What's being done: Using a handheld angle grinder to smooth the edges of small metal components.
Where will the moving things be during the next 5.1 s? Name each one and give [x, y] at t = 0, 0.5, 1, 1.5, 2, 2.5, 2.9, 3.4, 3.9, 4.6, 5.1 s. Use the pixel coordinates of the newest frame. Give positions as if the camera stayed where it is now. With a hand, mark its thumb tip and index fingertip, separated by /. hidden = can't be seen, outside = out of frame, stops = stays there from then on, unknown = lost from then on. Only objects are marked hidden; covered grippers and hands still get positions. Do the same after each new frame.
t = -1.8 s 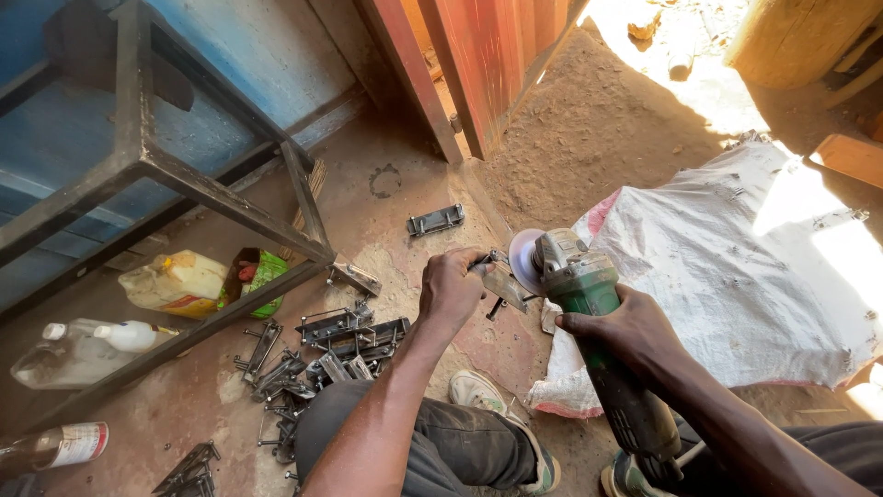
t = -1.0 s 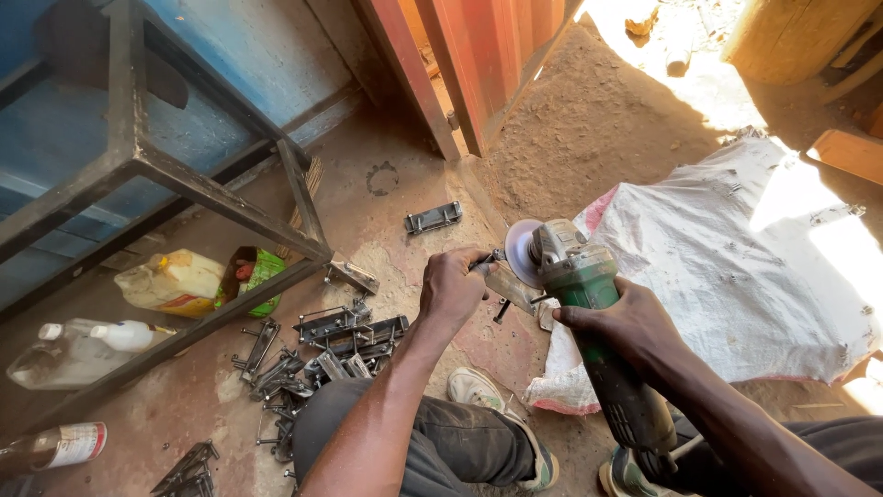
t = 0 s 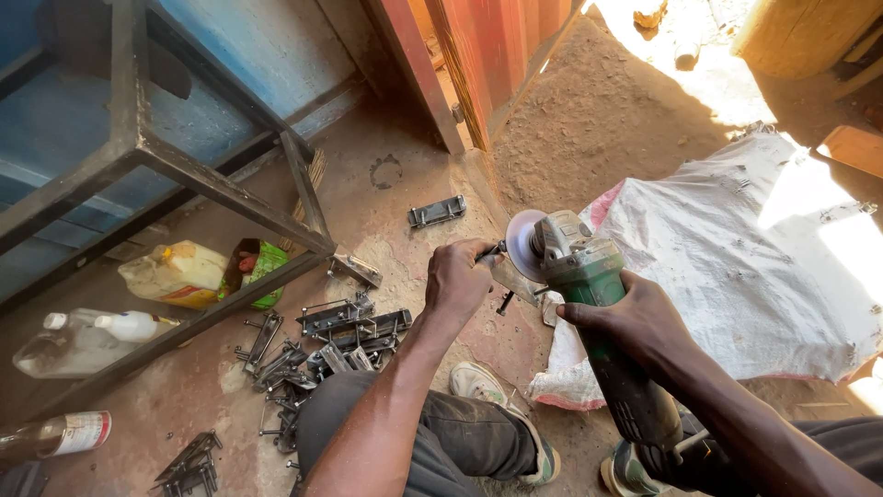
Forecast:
green angle grinder: [600, 313] [601, 315] [604, 318] [603, 316] [606, 315] [609, 315] [601, 310] [615, 314] [610, 311] [623, 306] [618, 307]
metal bracket with bolts: [509, 273] [506, 271] [505, 274] [503, 269] [497, 257] [495, 253] [495, 252] [492, 244] [495, 246] [484, 227] [489, 234]
left hand: [490, 259]/[495, 253] [487, 257]/[492, 250] [488, 258]/[493, 252] [486, 253]/[491, 248] [480, 248]/[483, 241] [479, 245]/[482, 238] [480, 243]/[481, 236] [468, 235]/[471, 227] [472, 232]/[476, 225] [446, 221]/[451, 212] [457, 224]/[460, 217]
right hand: [559, 313]/[586, 302] [560, 315]/[588, 305] [560, 314]/[586, 305] [563, 311]/[588, 302] [565, 309]/[594, 304] [570, 305]/[599, 300] [561, 307]/[592, 299] [574, 303]/[602, 301] [570, 303]/[597, 299] [581, 291]/[610, 289] [578, 293]/[606, 290]

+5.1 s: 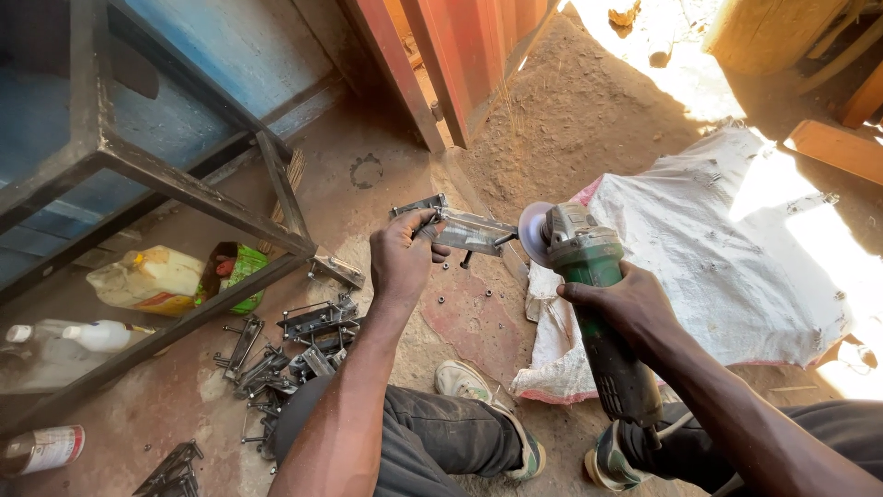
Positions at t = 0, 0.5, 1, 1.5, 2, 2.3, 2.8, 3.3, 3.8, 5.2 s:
green angle grinder: [599, 302] [599, 304] [600, 301] [599, 301] [601, 303] [606, 293] [599, 299] [594, 303] [609, 294] [690, 248]
metal bracket with bolts: [470, 233] [472, 233] [468, 221] [467, 227] [470, 213] [468, 220] [473, 229] [476, 235] [460, 220] hidden
left hand: [438, 224]/[441, 217] [443, 224]/[446, 217] [429, 217]/[432, 208] [437, 217]/[439, 211] [425, 209]/[430, 204] [429, 213]/[431, 207] [447, 218]/[447, 212] [449, 229]/[449, 222] [424, 211]/[425, 203] [433, 240]/[436, 237]
right hand: [560, 290]/[587, 286] [558, 290]/[587, 288] [561, 291]/[589, 288] [561, 291]/[587, 287] [561, 294]/[587, 290] [563, 285]/[593, 280] [559, 292]/[586, 283] [554, 295]/[582, 288] [570, 289]/[600, 284] [657, 259]/[678, 259]

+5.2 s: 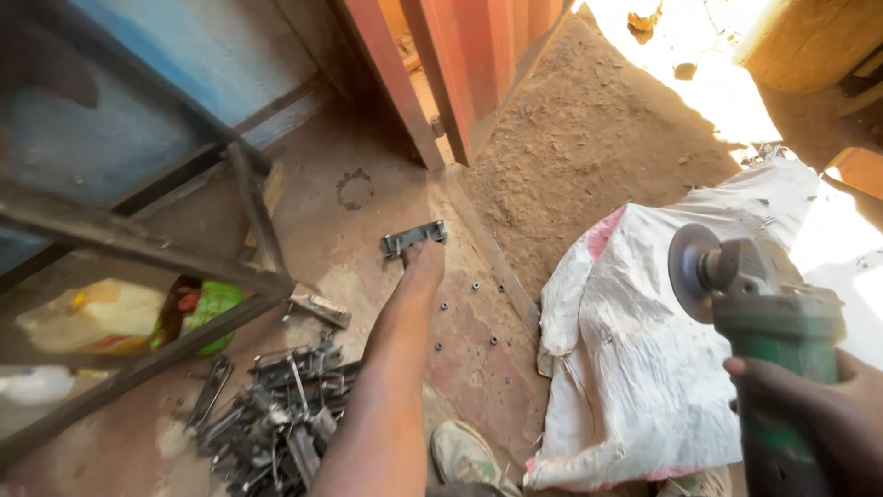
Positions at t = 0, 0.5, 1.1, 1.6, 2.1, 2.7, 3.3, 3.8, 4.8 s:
green angle grinder: [775, 352] [777, 354] [778, 356] [676, 366] [698, 398] [664, 404] [634, 405] stops
metal bracket with bolts: [414, 237] [416, 221] [439, 232] [489, 262] hidden outside [538, 444] [541, 494] outside
left hand: [430, 264]/[433, 259] [424, 247]/[422, 231] [453, 244]/[450, 242] [478, 241]/[496, 210] [519, 348]/[510, 330] [524, 377]/[492, 312] [483, 341]/[494, 317] [499, 329]/[507, 309] [514, 329]/[517, 313]

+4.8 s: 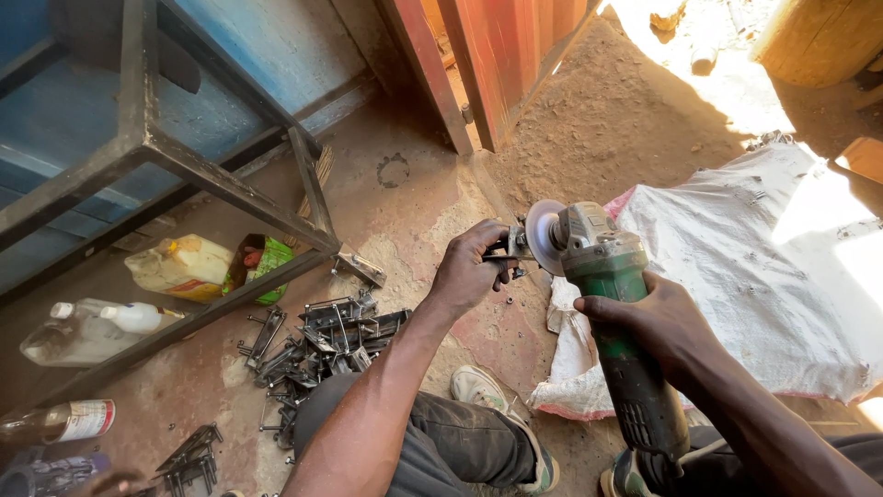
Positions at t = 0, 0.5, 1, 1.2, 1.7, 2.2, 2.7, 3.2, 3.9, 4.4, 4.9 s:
green angle grinder: [617, 311] [618, 309] [616, 309] [618, 309] [618, 309] [622, 306] [627, 303] [636, 299] [638, 295] stops
metal bracket with bolts: [513, 244] [514, 242] [509, 239] [513, 239] [515, 244] [518, 243] [517, 237] [525, 236] [520, 227] [526, 232] [526, 232]
left hand: [523, 257]/[525, 241] [522, 255]/[523, 239] [516, 250]/[517, 237] [518, 250]/[521, 237] [516, 260]/[517, 243] [512, 260]/[511, 249] [505, 254]/[500, 244] [508, 256]/[504, 247] [497, 244]/[496, 237] [506, 251]/[507, 241] [508, 252]/[504, 244]
right hand: [577, 303]/[604, 298] [573, 303]/[602, 295] [574, 302]/[601, 297] [575, 303]/[603, 297] [576, 302]/[604, 295] [580, 299]/[612, 289] [588, 295]/[617, 288] [597, 290]/[625, 287] [598, 282]/[625, 282] stops

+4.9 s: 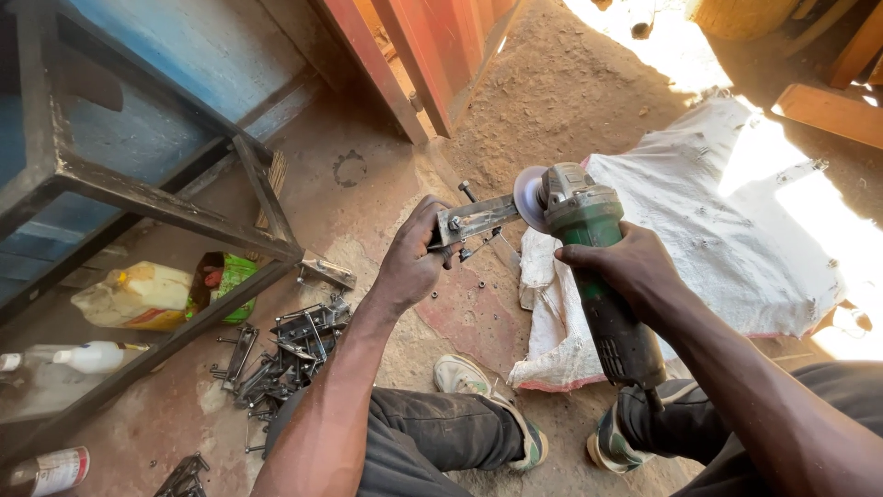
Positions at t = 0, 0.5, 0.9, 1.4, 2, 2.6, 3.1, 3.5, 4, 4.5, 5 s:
green angle grinder: [597, 262] [597, 267] [592, 268] [596, 265] [598, 264] [599, 261] [599, 263] [598, 268] [590, 267] [596, 267] [577, 284]
metal bracket with bolts: [477, 220] [482, 221] [478, 224] [484, 226] [484, 223] [485, 225] [485, 225] [482, 225] [476, 221] [456, 216] [454, 228]
left hand: [463, 241]/[457, 234] [462, 244]/[458, 236] [464, 246]/[458, 236] [466, 245]/[461, 237] [466, 244]/[461, 234] [466, 246]/[469, 227] [466, 247]/[467, 233] [466, 246]/[464, 233] [468, 241]/[468, 223] [433, 215]/[430, 204] [413, 205]/[426, 224]
right hand: [557, 257]/[586, 252] [558, 260]/[587, 257] [553, 260]/[582, 256] [560, 256]/[587, 253] [561, 255]/[587, 255] [561, 255]/[589, 252] [560, 256]/[588, 252] [560, 260]/[585, 255] [549, 263]/[576, 256] [557, 262]/[586, 256] [540, 279]/[567, 271]

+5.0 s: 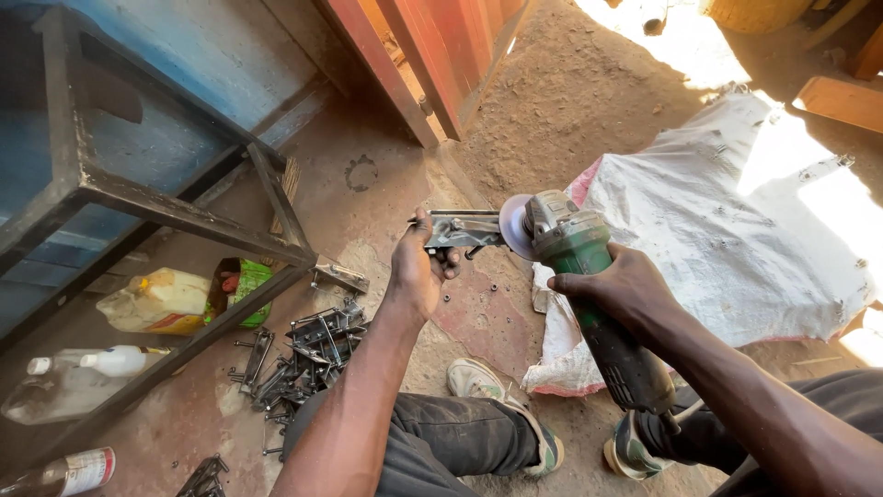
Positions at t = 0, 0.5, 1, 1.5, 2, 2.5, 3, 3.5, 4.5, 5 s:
metal bracket with bolts: [465, 231] [473, 240] [478, 242] [480, 245] [481, 243] [476, 241] [478, 243] [478, 243] [467, 224] [460, 217]
left hand: [424, 208]/[437, 226] [450, 218]/[453, 234] [454, 218]/[461, 238] [457, 217]/[458, 239] [458, 215]/[459, 237] [454, 212]/[457, 235] [455, 213]/[456, 235] [455, 214]/[455, 234] [426, 202]/[436, 217] [414, 196]/[425, 212]
right hand: [552, 282]/[580, 273] [540, 290]/[568, 281] [540, 286]/[569, 273] [540, 285]/[569, 273] [540, 292]/[570, 282] [540, 290]/[570, 281] [537, 294]/[570, 287] [541, 293]/[573, 285] [550, 287]/[578, 282] [550, 283]/[580, 277]

